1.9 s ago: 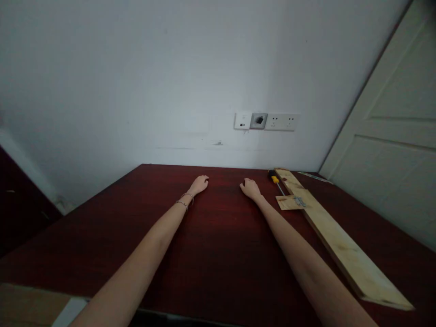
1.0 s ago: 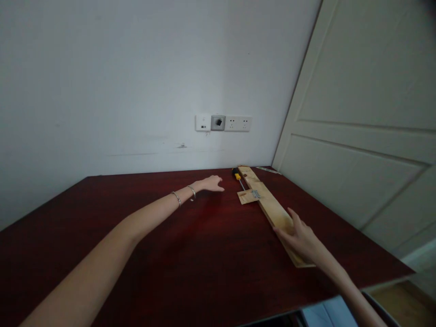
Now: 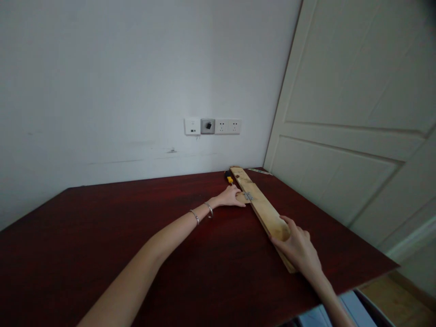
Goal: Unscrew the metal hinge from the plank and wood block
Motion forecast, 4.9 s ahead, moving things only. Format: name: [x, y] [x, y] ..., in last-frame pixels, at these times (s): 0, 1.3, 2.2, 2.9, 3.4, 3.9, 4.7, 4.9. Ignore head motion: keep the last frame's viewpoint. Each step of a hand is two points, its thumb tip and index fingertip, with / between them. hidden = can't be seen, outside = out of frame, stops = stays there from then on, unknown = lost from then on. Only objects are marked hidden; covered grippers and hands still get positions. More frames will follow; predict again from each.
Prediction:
long wooden plank with hinged wood block: [263, 209] [187, 233] [189, 228] [192, 227] stops
black and yellow screwdriver: [230, 180] [230, 180] [230, 180] [230, 180] [230, 180] [228, 172] [194, 167] [192, 172]
left hand: [246, 208]/[243, 195] [172, 230]/[176, 210] [171, 230]/[179, 210] [179, 204]/[180, 198] [185, 189]/[188, 192] unknown
right hand: [273, 234]/[280, 218] [194, 264]/[205, 251] [187, 264]/[205, 237] [227, 180]/[232, 179] [227, 181]/[232, 181] [226, 169]/[229, 172] [187, 166]/[197, 147] [186, 172]/[194, 149]

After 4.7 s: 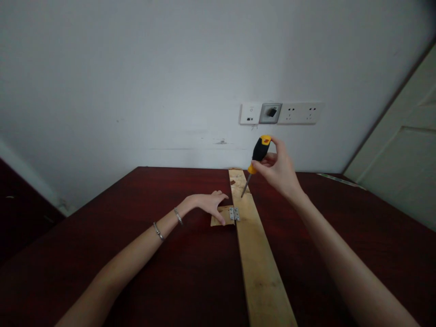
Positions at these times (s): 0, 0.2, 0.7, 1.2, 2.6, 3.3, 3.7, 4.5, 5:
black and yellow screwdriver: [255, 163] [253, 169] [247, 173] [244, 176] [241, 178] [241, 180] [244, 178] [243, 177] [241, 179]
left hand: [224, 227]/[228, 201] [224, 233]/[227, 206] [224, 234]/[225, 209] stops
right hand: [252, 162]/[265, 138] [250, 170]/[263, 140] [245, 177]/[255, 148] [243, 179]/[250, 150] [237, 180]/[246, 153] [236, 181]/[244, 154] [242, 179]/[243, 153] [241, 161]/[238, 156] [238, 167]/[236, 156]

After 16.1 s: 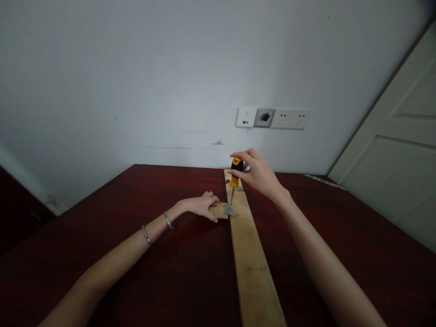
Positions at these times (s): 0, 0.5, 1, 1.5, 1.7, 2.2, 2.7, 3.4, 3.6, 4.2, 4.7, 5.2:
black and yellow screwdriver: [235, 178] [237, 179] [236, 178] [238, 177] [241, 174] [260, 164] [261, 166] [260, 166] [259, 166] [259, 169] [255, 172] [257, 172]
small metal screw: hidden hidden hidden hidden hidden [228, 204] [230, 204] [230, 205] [230, 205] [231, 205] [231, 205] [228, 194]
left hand: [218, 224]/[220, 205] [218, 224]/[220, 205] [218, 224]/[220, 205] [218, 225]/[220, 206] [218, 225]/[220, 205] [227, 209]/[229, 204] [231, 207]/[231, 208] [230, 205]/[230, 208] [230, 206]/[231, 209] [230, 206]/[231, 209] [230, 205]/[231, 206] [226, 192]/[226, 193]
right hand: [231, 171]/[231, 158] [232, 171]/[231, 157] [233, 171]/[232, 155] [239, 171]/[235, 151] [243, 168]/[239, 148] [263, 157]/[262, 134] [264, 157]/[262, 135] [262, 157]/[259, 137] [262, 158]/[259, 137] [260, 160]/[257, 141] [256, 165]/[254, 150] [258, 164]/[257, 151]

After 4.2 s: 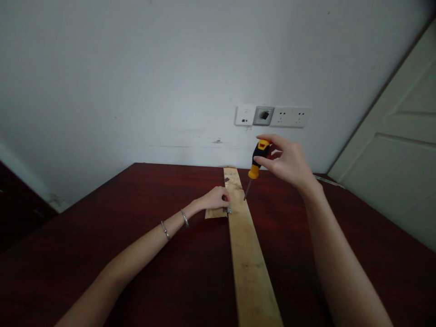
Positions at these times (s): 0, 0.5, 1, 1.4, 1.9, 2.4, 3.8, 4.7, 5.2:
black and yellow screwdriver: [256, 166] [253, 170] [254, 169] [257, 170] [255, 171] [255, 172] [240, 178] [236, 181] [235, 182]
small metal screw: [229, 203] [229, 202] [225, 191] [172, 182] [147, 200] [150, 198] [147, 197] stops
left hand: [228, 204]/[229, 206] [228, 203]/[229, 204] [224, 190]/[224, 191] [171, 181]/[173, 182] [146, 199]/[147, 200] [148, 201]/[151, 198] [221, 224]/[224, 204] stops
right hand: [257, 158]/[255, 139] [253, 162]/[251, 147] [255, 162]/[255, 148] [257, 160]/[258, 148] [252, 161]/[258, 152] [252, 160]/[258, 152] [241, 172]/[245, 154] [236, 177]/[239, 157] [236, 177]/[238, 158]

